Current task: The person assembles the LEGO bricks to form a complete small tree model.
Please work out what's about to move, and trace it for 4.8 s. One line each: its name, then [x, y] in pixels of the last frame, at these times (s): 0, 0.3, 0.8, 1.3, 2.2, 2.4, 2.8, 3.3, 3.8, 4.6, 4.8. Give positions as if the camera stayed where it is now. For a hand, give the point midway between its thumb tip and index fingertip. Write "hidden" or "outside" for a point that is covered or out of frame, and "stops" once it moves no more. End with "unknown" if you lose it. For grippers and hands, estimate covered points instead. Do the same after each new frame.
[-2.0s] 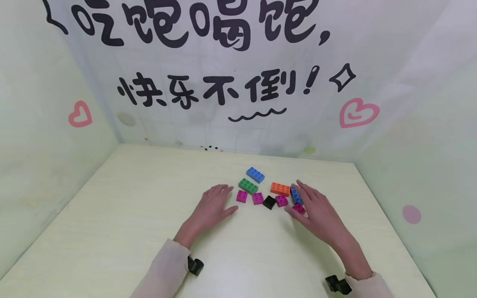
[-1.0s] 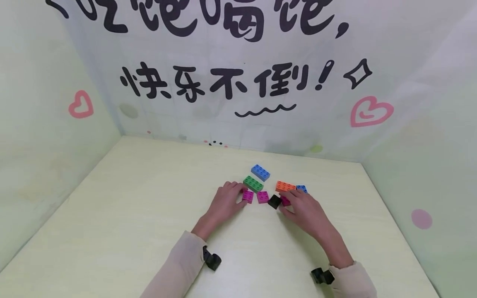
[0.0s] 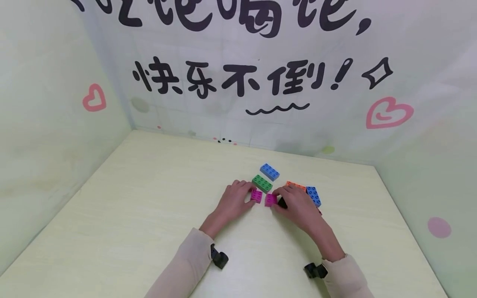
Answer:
small magenta square brick: [256, 196] [256, 196] [257, 193] [274, 212] [276, 216] stops
small magenta square brick: [271, 200] [270, 211] [272, 219] [273, 221] [275, 223] stops
left hand: [256, 196] [256, 196] [258, 194] [272, 213] [276, 221] stops
right hand: [275, 203] [274, 214] [277, 223] [277, 221] [279, 220] [279, 223] [280, 225] [283, 223] [283, 222] [295, 210] [295, 213]

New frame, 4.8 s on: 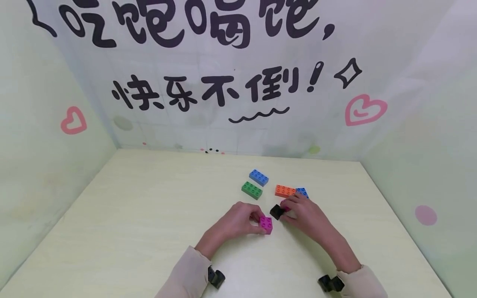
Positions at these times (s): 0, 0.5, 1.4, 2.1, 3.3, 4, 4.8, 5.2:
small black square brick: [277, 212] [278, 215] [267, 220] stops
green rectangular brick: [252, 190] [252, 190] [252, 190] [252, 190] [252, 190] [252, 190] [250, 203] [251, 206]
left hand: [266, 228] [266, 229] [267, 230] [266, 229] [267, 226] [265, 204] [256, 207] [260, 210]
right hand: [283, 215] [279, 217] [271, 221] [271, 223] [274, 224] [271, 225] stops

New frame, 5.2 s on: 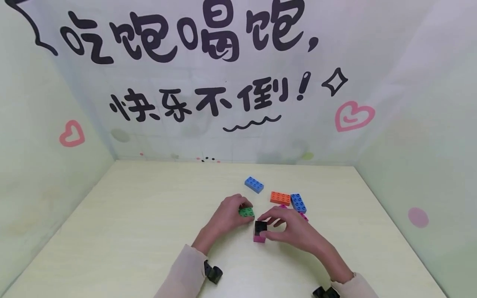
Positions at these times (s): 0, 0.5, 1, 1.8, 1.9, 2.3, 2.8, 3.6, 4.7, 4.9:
green rectangular brick: [246, 212] [250, 220] [253, 221] [251, 221] [251, 222] [251, 223] [251, 222] [251, 224] [256, 229] [257, 228]
orange rectangular brick: [280, 198] [280, 198] [280, 198] [280, 198] [280, 198] [280, 198] [279, 197] [278, 196] [283, 227] [283, 226]
left hand: [254, 215] [260, 225] [263, 226] [262, 228] [262, 228] [262, 229] [261, 230] [260, 231] [266, 236] [266, 236]
right hand: [263, 229] [262, 230] [262, 230] [263, 230] [263, 230] [264, 230] [281, 198] [274, 197] [274, 230] [273, 230]

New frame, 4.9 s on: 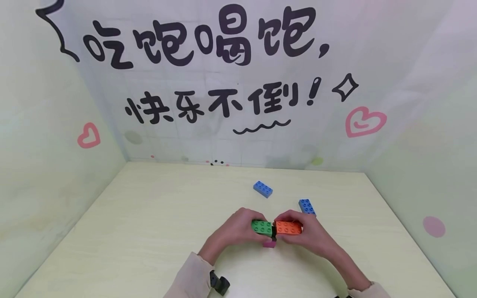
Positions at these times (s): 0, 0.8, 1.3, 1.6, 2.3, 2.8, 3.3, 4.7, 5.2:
green rectangular brick: [262, 228] [259, 225] [259, 224] [259, 224] [260, 225] [263, 225] [263, 225] [263, 230] [253, 218]
blue rectangular brick: [307, 208] [307, 208] [307, 208] [307, 208] [307, 208] [306, 207] [301, 193] [267, 220] [268, 220]
left hand: [271, 236] [267, 234] [268, 234] [267, 234] [269, 234] [272, 235] [271, 234] [271, 228] [271, 222]
right hand: [278, 230] [271, 229] [271, 227] [271, 226] [273, 226] [312, 211] [307, 201] [274, 225] [276, 225]

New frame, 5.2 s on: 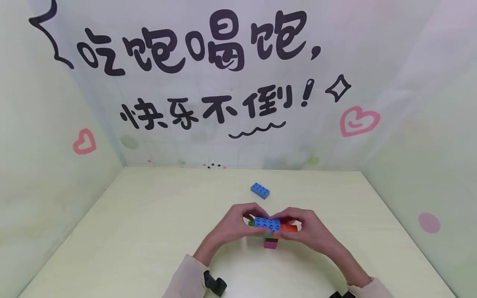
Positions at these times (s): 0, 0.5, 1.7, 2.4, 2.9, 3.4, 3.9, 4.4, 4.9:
right hand: [276, 229] [279, 228] [281, 225] [292, 221] [291, 225] [294, 215] [288, 227] [288, 230] [288, 232]

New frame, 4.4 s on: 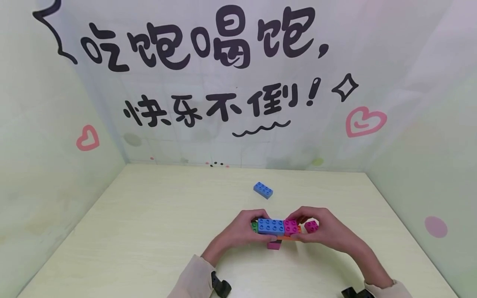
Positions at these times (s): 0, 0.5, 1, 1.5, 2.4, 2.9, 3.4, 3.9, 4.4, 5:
light blue rectangular brick: [263, 190] [263, 190] [263, 190] [263, 190] [263, 190] [263, 190] [263, 190] [260, 191] [276, 183] [279, 221]
right hand: [292, 231] [292, 233] [293, 228] [292, 228] [291, 227] [293, 228] [277, 197] [266, 196] [282, 191] [289, 224]

